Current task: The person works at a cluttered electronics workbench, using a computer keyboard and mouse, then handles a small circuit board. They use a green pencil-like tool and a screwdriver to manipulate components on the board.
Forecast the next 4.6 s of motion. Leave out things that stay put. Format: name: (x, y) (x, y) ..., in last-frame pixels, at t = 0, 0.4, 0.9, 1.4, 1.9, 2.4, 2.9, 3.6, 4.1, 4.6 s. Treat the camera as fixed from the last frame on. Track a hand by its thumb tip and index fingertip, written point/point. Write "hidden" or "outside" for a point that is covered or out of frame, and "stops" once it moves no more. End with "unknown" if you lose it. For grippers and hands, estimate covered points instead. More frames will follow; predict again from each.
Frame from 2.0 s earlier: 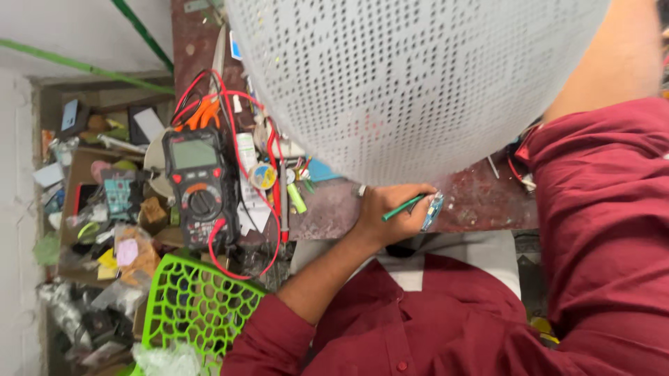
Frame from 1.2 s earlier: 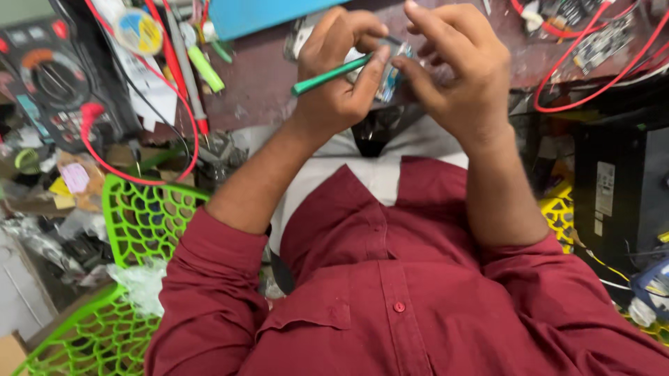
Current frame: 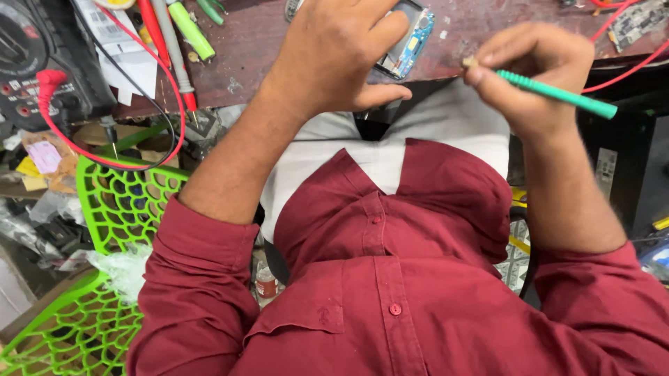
green pencil-like pry tool: (544, 90) (493, 109) (471, 120) (448, 133) (447, 134) (443, 135) (451, 133) (452, 134) (460, 134) (480, 107)
opened phone with blue circuit board: (406, 42) (407, 47) (406, 47) (407, 46) (408, 47) (408, 47) (406, 48) (406, 50) (404, 50) (393, 64)
left hand: (393, 95)/(385, 35) (392, 92)/(384, 36) (396, 92)/(394, 29) (398, 87)/(397, 26) (400, 87)/(406, 22) (401, 85)/(408, 26) (397, 86)/(406, 26) (398, 85)/(406, 27) (394, 85)/(403, 32) (392, 92)/(410, 22)
right hand: (475, 66)/(493, 59) (438, 86)/(447, 80) (425, 92)/(439, 92) (414, 93)/(430, 98) (414, 94)/(429, 101) (415, 92)/(425, 99) (417, 94)/(431, 98) (416, 92)/(431, 100) (433, 83)/(445, 94) (449, 68)/(454, 70)

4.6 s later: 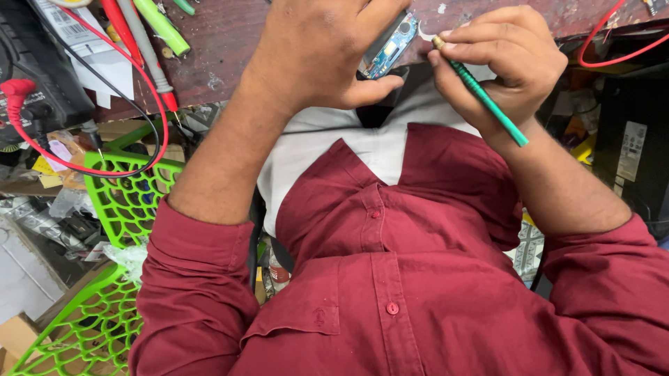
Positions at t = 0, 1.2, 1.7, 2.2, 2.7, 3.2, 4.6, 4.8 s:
green pencil-like pry tool: (481, 93) (494, 83) (490, 81) (505, 73) (501, 90) (488, 97) (451, 116) (433, 107)
left hand: (384, 79)/(399, 0) (376, 83)/(390, 15) (384, 68)/(395, 26) (386, 69)/(409, 24) (385, 69)/(402, 31) (387, 65)/(389, 33) (394, 74)/(400, 19) (383, 72)/(400, 26)
right hand: (445, 50)/(449, 52) (441, 60)/(442, 60) (433, 57)/(441, 60) (439, 59)/(447, 56) (439, 67)/(447, 70) (428, 77)/(438, 76) (399, 87)/(410, 81) (390, 84)/(401, 76)

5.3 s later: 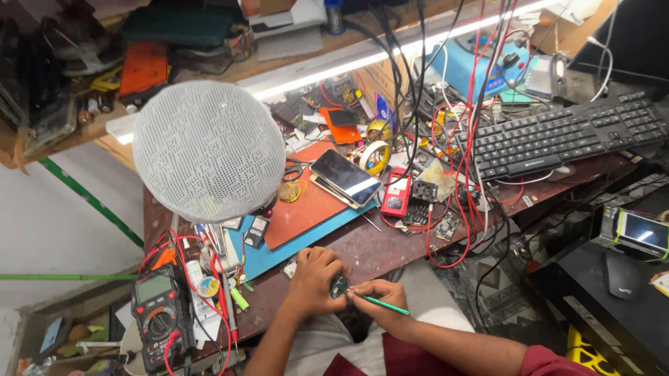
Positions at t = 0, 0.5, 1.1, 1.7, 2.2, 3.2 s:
green pencil-like pry tool: (379, 303) (387, 308) (389, 309) (389, 309) (392, 306) (408, 270)
left hand: (345, 297)/(343, 275) (347, 305)/(348, 274) (340, 312)/(346, 281) (340, 311)/(344, 285) (338, 312)/(344, 282) (340, 303)/(332, 269)
right hand: (352, 295)/(352, 292) (356, 304)/(361, 301) (360, 306)/(364, 303) (362, 304)/(366, 301) (363, 302)/(367, 299) (379, 259)/(384, 256)

